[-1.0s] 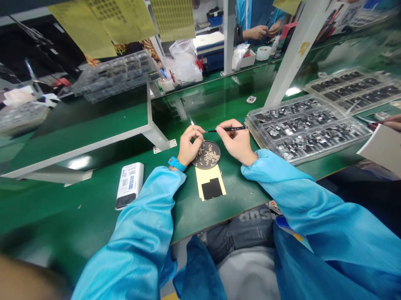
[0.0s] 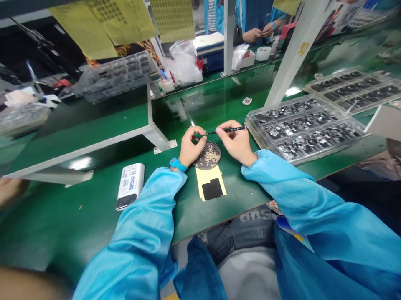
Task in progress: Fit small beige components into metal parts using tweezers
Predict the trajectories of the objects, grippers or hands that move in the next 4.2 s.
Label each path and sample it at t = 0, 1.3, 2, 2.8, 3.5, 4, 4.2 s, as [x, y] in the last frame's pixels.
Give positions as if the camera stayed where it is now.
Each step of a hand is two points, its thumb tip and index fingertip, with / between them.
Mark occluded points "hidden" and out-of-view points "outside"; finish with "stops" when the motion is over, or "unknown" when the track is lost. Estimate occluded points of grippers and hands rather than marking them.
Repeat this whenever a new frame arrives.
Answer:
black tweezers: [228, 130] [222, 130] [220, 128] [231, 133] [223, 137] [218, 159] [218, 161]
small white square housing: [247, 102] [247, 102] [247, 102] [238, 101] [191, 147] [198, 181] [200, 183]
left hand: [205, 137]/[204, 135] [206, 136]/[203, 133] [205, 137]/[203, 131] [240, 109]/[232, 105] [194, 150]/[190, 143] [204, 179]/[206, 175] [205, 180]/[209, 176]
right hand: [217, 129]/[218, 131] [211, 129]/[213, 130] [209, 129]/[212, 129] [217, 132]/[215, 123] [209, 147]/[212, 143] [211, 170]/[212, 165] [211, 171]/[213, 166]

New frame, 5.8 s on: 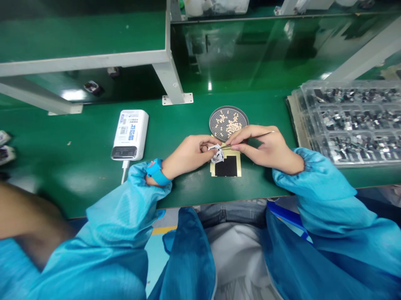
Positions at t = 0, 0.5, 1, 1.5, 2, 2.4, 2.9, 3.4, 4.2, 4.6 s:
black tweezers: [248, 139] [248, 139] [248, 140] [252, 136] [251, 136] [249, 138] [251, 134] [253, 133] [253, 130] [383, 92]
small white square housing: [217, 153] [217, 153] [217, 153] [217, 153] [218, 153] [218, 154] [214, 149] [213, 146] [213, 143] [220, 142]
left hand: [219, 152]/[222, 148] [220, 152]/[222, 148] [218, 152]/[223, 147] [218, 153]/[222, 146] [219, 149]/[228, 144] [219, 148]/[228, 145] [213, 142]/[220, 136] [213, 142]/[221, 135] [208, 138]/[216, 131] [211, 140]/[217, 129]
right hand: [232, 149]/[230, 146] [232, 149]/[230, 147] [232, 149]/[231, 145] [233, 145]/[234, 143] [233, 146]/[236, 143] [232, 149]/[234, 145] [239, 145]/[242, 139] [235, 145]/[236, 138] [241, 138]/[243, 134] [350, 100]/[328, 113]

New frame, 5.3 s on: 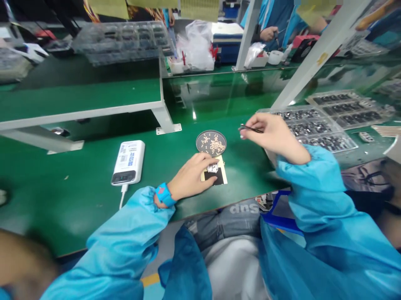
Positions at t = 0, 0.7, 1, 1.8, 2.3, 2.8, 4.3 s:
black tweezers: [253, 129] [227, 139] [222, 144] [218, 146] stops
small white square housing: [212, 168] [201, 162] [200, 154] [201, 151] stops
small metallic circuit module: [242, 128] [213, 141] [207, 149] [205, 151] [205, 151] [205, 149] hidden
left hand: [214, 176]/[219, 160] [209, 169]/[204, 156] [201, 151]/[201, 148] [208, 158]/[203, 144] [206, 158]/[203, 145] [207, 158]/[201, 143] [209, 157]/[206, 146]
right hand: [241, 131]/[246, 130] [214, 142]/[217, 141] [210, 149]/[217, 151] [205, 153]/[212, 156] [205, 152]/[214, 156] [205, 151]/[214, 154] [203, 156]/[206, 149]

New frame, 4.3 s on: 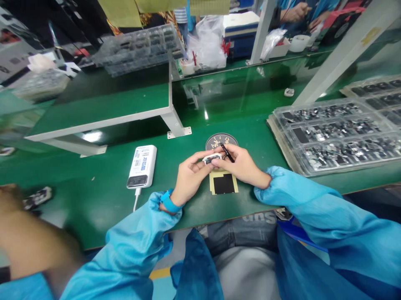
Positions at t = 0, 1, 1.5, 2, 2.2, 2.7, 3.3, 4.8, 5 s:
black tweezers: [228, 154] [224, 148] [228, 156] [224, 158] [228, 152] [234, 142] [233, 136] [233, 149] [231, 152]
small white square housing: [212, 158] [213, 157] [211, 161] [211, 162] [214, 161] [216, 161] [214, 114] [205, 117] [205, 117]
small white square housing: [289, 92] [289, 92] [289, 92] [289, 92] [289, 92] [289, 92] [289, 92] [212, 150] [211, 161]
left hand: [217, 165]/[215, 152] [216, 160]/[215, 151] [215, 162]/[216, 153] [214, 162]/[216, 155] [213, 162]/[215, 157] [214, 162]/[215, 157] [211, 114]/[206, 111] [208, 146]/[213, 141] [215, 153]/[215, 153]
right hand: [211, 164]/[215, 155] [209, 160]/[215, 155] [218, 160]/[216, 156] [218, 161]/[215, 159] [220, 156]/[219, 154] [227, 143]/[225, 143] [229, 135]/[224, 134] [225, 155]/[227, 155] [224, 160]/[226, 159]

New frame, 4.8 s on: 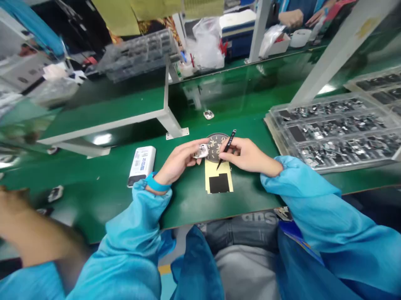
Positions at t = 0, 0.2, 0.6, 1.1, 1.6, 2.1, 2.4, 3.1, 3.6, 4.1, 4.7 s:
black tweezers: [226, 149] [225, 152] [224, 156] [227, 154] [225, 155] [227, 154] [226, 156] [225, 160] [227, 159] [225, 156] [232, 143]
small white square housing: [201, 151] [202, 161] [208, 181] [208, 179] [208, 180] [209, 179] [209, 180] [209, 179] [208, 179] [208, 178] [207, 162]
left hand: [201, 146]/[208, 141] [208, 154]/[209, 154] [214, 178]/[217, 174] [214, 178]/[216, 173] [212, 179]/[216, 174] [212, 178]/[215, 174] [211, 178]/[215, 174] [212, 179]/[216, 173] [208, 179]/[217, 172] [209, 176]/[216, 170] [211, 164]/[214, 152]
right hand: [218, 155]/[221, 155] [217, 160]/[220, 159] [219, 163]/[220, 162] [216, 164]/[221, 161] [217, 165]/[221, 162] [216, 166]/[219, 162] [215, 168]/[218, 163] [216, 173]/[216, 168] [216, 172]/[218, 168] [218, 165]/[222, 161] [225, 148]/[229, 144]

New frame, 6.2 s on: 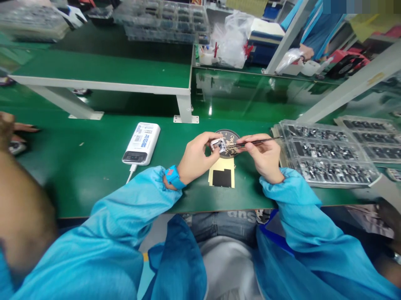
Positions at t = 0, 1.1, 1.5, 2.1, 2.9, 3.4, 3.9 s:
black tweezers: [254, 142] [303, 126] [298, 125] [244, 130] [242, 138] [233, 145] [234, 141]
small white square housing: [219, 145] [217, 151] [218, 154] [218, 147] [218, 147] [220, 146] [220, 145]
small metallic circuit module: hidden hidden hidden [231, 139] [228, 145] [222, 149] [222, 147]
left hand: [216, 148]/[222, 138] [227, 150]/[220, 147] [222, 139]/[225, 148] [214, 146]/[223, 141] [214, 143]/[220, 141] [220, 149]/[223, 139] [225, 152]/[224, 138]
right hand: [244, 145]/[246, 142] [290, 130]/[291, 133] [288, 135]/[293, 133] [232, 139]/[241, 133] [232, 143]/[231, 138] [226, 147]/[232, 146] [226, 144]/[234, 144]

